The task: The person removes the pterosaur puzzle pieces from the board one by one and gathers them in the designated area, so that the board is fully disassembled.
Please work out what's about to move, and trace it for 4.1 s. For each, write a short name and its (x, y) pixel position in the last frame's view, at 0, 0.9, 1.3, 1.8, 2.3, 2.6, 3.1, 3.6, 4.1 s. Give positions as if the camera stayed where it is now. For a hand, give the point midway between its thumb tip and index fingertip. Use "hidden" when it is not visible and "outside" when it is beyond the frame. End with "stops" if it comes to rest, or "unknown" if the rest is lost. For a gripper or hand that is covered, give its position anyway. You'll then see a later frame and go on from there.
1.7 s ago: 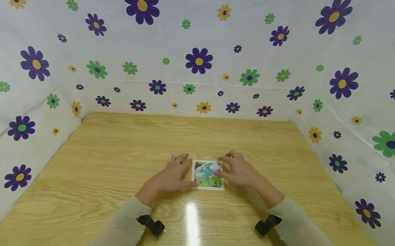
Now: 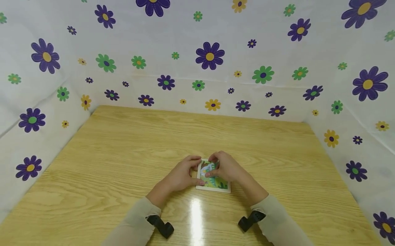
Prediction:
puzzle corner piece with brown branch: (204, 165) (206, 163) (207, 164) (218, 164) (233, 163) (238, 163) (236, 163) hidden hidden
right hand: (208, 166) (206, 162) (210, 162) (220, 161) (233, 160) (237, 160) (236, 161) (233, 158) (215, 162)

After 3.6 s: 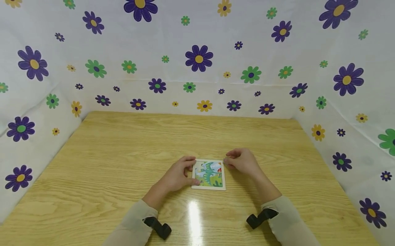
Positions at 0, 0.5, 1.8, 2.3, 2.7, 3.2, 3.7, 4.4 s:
puzzle edge piece with teal dinosaur head: (208, 165) (208, 165) (206, 164) (211, 162) (218, 161) (235, 158) (243, 159) (242, 160)
right hand: (225, 157) (208, 162) (204, 163) (211, 158) (221, 156) (235, 155) (241, 159) (240, 158)

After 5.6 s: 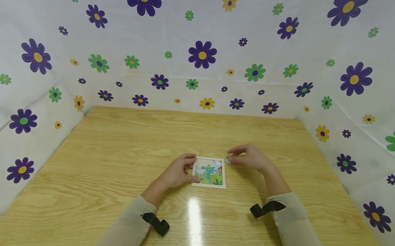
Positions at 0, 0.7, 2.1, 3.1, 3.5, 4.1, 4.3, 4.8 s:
puzzle corner piece with white cloud: (217, 164) (217, 164) (230, 162) (250, 158) (256, 159) (257, 160) (258, 160) hidden
right hand: (228, 156) (215, 165) (232, 160) (249, 159) (255, 159) (258, 160) (258, 160) (245, 155)

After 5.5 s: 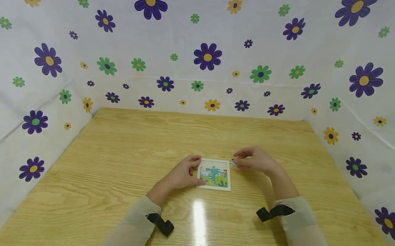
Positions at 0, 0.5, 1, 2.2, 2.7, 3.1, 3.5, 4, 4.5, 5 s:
pale blue puzzle edge piece: (205, 173) (205, 173) (205, 173) (206, 172) (206, 174) (216, 166) (228, 165) (236, 168) (235, 171) (236, 173)
right hand: (234, 158) (213, 164) (208, 169) (209, 167) (209, 167) (219, 164) (230, 163) (237, 166) (235, 170) (230, 166)

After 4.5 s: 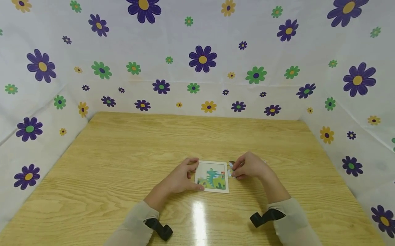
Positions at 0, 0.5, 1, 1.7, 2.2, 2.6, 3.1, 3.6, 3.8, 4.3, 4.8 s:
teal dinosaur body puzzle piece: (212, 175) (212, 175) (212, 175) (212, 174) (218, 172) (229, 169) (241, 171) (245, 173) stops
right hand: (232, 172) (227, 168) (215, 167) (213, 171) (221, 167) (232, 166) (244, 168) (246, 171) (247, 172) (242, 167) (227, 169)

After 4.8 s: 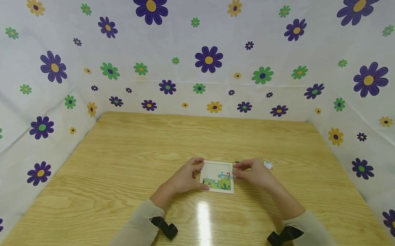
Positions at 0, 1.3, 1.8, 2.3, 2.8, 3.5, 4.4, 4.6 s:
puzzle edge piece with teal tail and red spot: (225, 176) (226, 175) (240, 173) (258, 173) (268, 173) (268, 175) hidden hidden
right hand: (233, 169) (229, 172) (241, 171) (256, 171) (267, 172) (268, 175) (239, 169) (229, 170)

